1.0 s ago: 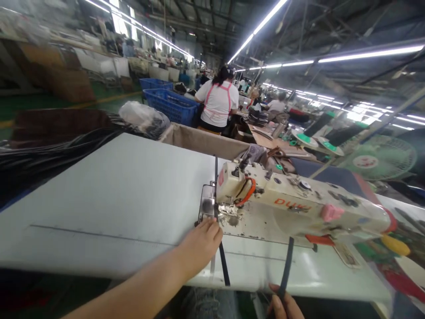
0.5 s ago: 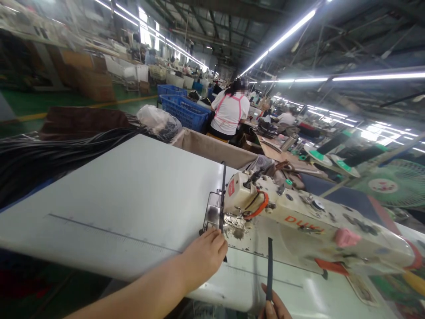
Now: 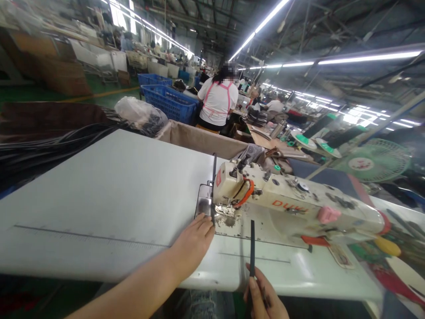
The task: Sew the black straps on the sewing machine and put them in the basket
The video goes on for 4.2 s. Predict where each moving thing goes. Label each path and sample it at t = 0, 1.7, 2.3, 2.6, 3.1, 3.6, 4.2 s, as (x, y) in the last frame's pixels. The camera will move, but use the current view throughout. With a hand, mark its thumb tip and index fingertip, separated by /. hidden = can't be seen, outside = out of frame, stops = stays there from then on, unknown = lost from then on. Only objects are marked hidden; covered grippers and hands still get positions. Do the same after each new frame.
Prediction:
long black strap: (213, 191) hidden hidden hidden (185, 174) (168, 187) (173, 190)
long black strap: hidden (215, 234) (215, 231) (217, 233) (219, 219) (219, 219) (213, 215)
small metal thread snips: hidden (220, 264) (219, 259) (224, 255) (202, 234) (189, 219) (205, 242)
left hand: (207, 233)/(215, 229) (211, 191)/(216, 183) (212, 189)/(217, 184) unknown

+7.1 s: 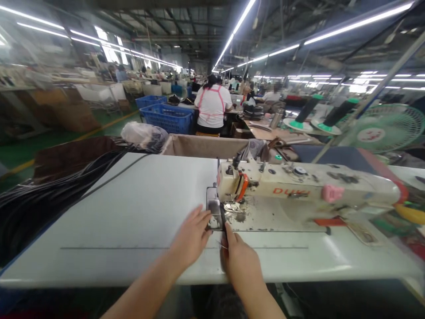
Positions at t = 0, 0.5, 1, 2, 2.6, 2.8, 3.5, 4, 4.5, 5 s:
long black strap: (223, 222) (226, 233) (222, 215) (218, 186) (220, 203) (219, 203) (206, 185) (198, 173) (192, 181) (193, 193)
small metal thread snips: (223, 246) (240, 245) (243, 246) (243, 250) stops
left hand: (208, 229)/(213, 215) (225, 239)/(224, 218) (219, 234)/(225, 222) (220, 226)/(223, 215) (218, 223)/(222, 212) (218, 223)/(222, 213) (221, 198)/(226, 195) (215, 202)/(216, 202) (213, 206)/(215, 206) (215, 220)/(219, 215)
right hand: (228, 243)/(226, 224) (233, 236)/(228, 235) (233, 238)/(229, 240) (234, 240)/(228, 240) (235, 243)/(228, 241) stops

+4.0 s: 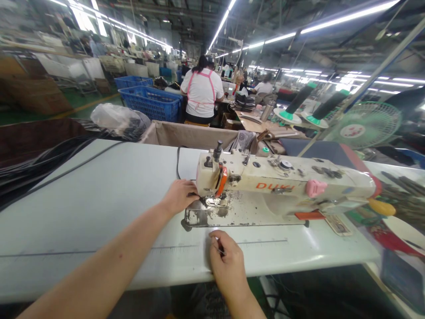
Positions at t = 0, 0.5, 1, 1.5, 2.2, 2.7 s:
long black strap: (178, 164) (170, 173) (170, 186) (181, 195) (170, 206) (164, 215)
left hand: (197, 195)/(199, 195) (194, 199)/(197, 200) (196, 214)/(200, 209) (198, 224)/(203, 210) (199, 233)/(207, 224) (211, 247)/(210, 228)
right hand: (215, 240)/(208, 238) (215, 241)/(209, 241) (215, 241)/(208, 240) (216, 243)/(209, 240) (218, 244)/(211, 244) (255, 267)/(249, 269)

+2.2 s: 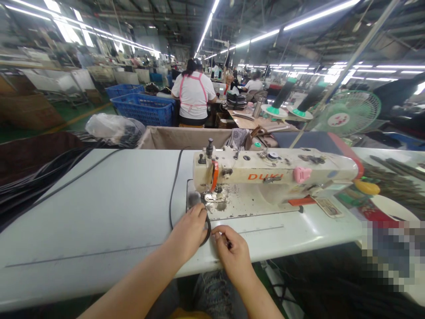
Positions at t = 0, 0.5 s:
long black strap: (171, 206) (166, 214)
left hand: (201, 228)/(208, 219) (212, 239)/(210, 222)
right hand: (219, 235)/(212, 236) (254, 252)/(250, 256)

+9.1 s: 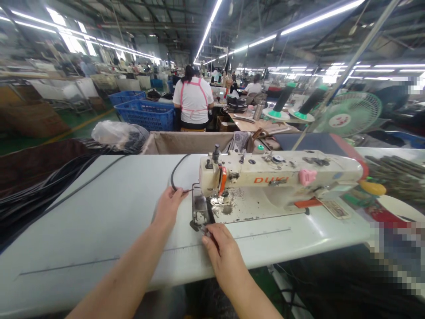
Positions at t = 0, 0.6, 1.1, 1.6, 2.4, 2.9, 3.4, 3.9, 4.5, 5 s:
long black strap: hidden (154, 194) (148, 195) (153, 192) outside hidden hidden hidden hidden hidden
long black strap: (211, 213) (211, 213) (211, 213) (208, 212) hidden hidden (205, 205) (209, 211) (212, 230) (206, 215)
small metal thread snips: (207, 232) (188, 222) (196, 228) (208, 241) hidden hidden hidden (209, 241) (230, 236) (231, 236)
right hand: (207, 236)/(202, 229) (189, 213)/(184, 228) (191, 236)/(193, 232) (220, 240)/(214, 221) unknown

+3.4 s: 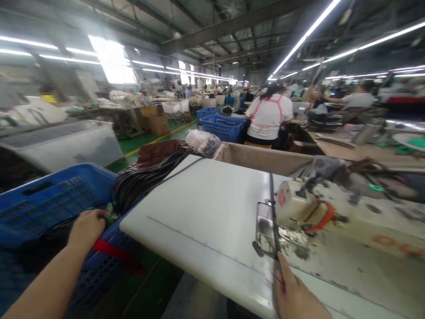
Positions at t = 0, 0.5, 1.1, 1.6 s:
long black strap: (276, 235) (281, 244) (286, 271) (278, 247)
small metal thread snips: hidden (271, 280) (307, 294) (310, 296)
left hand: (106, 215)/(108, 215) (227, 230)/(233, 224) (279, 270)/(282, 250) (286, 278)/(280, 248)
right hand: (284, 276)/(279, 255) (286, 289)/(280, 257) (295, 275)/(287, 274) (293, 275)/(288, 279)

